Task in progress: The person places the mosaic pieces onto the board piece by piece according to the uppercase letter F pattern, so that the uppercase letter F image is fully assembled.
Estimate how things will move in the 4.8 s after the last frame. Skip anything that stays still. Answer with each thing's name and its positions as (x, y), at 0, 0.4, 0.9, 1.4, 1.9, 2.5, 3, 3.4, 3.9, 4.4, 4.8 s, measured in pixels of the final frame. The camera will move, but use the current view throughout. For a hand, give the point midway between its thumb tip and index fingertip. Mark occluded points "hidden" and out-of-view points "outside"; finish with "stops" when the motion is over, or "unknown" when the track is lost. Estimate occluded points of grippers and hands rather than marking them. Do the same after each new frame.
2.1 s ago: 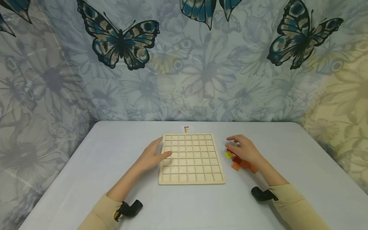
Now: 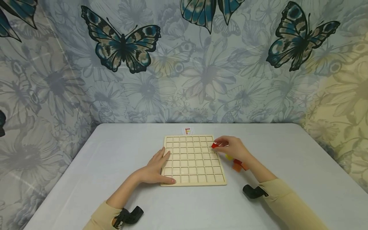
red square tile: (214, 146) (204, 145) (191, 144) (185, 145) stops
right hand: (219, 146) (209, 145) (195, 145) (190, 147) (188, 145) (190, 143) (204, 140) (217, 143) (239, 153) stops

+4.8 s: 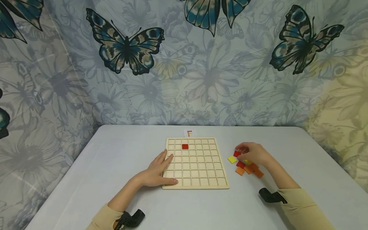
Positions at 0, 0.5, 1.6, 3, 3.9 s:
red square tile: (237, 154) (236, 154) (207, 147) (192, 147) (192, 147)
right hand: (242, 155) (242, 155) (213, 148) (198, 147) (207, 145)

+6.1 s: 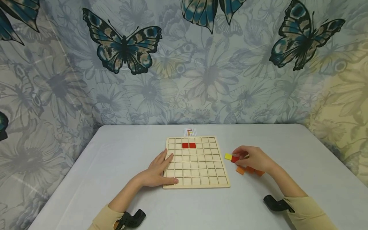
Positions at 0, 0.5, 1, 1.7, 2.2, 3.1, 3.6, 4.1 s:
red square tile: (235, 159) (226, 154) (217, 151) (204, 146) (201, 146) stops
right hand: (240, 159) (232, 154) (223, 152) (210, 148) (207, 147) (206, 145) (207, 143) (219, 148)

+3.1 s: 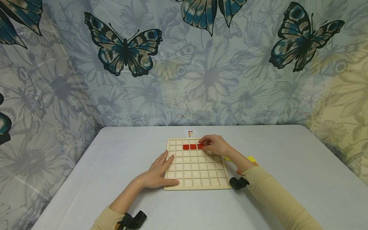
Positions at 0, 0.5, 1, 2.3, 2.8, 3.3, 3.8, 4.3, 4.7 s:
orange square tile: (239, 172) (239, 172) (239, 172) (237, 168) (236, 168) (234, 167) (231, 163) (220, 160) (213, 159)
right hand: (206, 146) (207, 145) (219, 149) (238, 168) (240, 168) (239, 168) (236, 163) (225, 161) (217, 159)

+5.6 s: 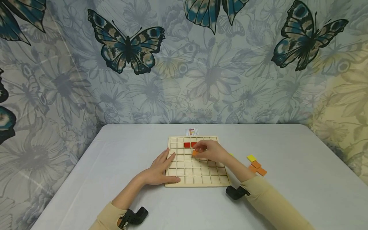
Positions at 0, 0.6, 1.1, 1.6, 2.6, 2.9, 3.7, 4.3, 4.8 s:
orange square tile: (195, 153) (190, 151) stops
orange square tile: (252, 169) (252, 169) (252, 169) (252, 169) (252, 169) (251, 169) (247, 167) (244, 167) (243, 166)
right hand: (199, 153) (193, 152) (192, 151) (199, 150) (243, 162) (250, 167) stops

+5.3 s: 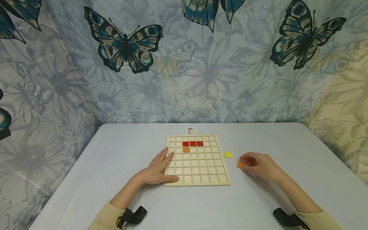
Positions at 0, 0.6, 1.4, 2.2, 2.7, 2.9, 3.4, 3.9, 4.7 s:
orange square tile: (241, 165) (228, 161) (207, 159) (195, 158) (189, 157) stops
right hand: (247, 165) (233, 162) (213, 160) (200, 159) (194, 158) (194, 158) (191, 157) (193, 157) (223, 154)

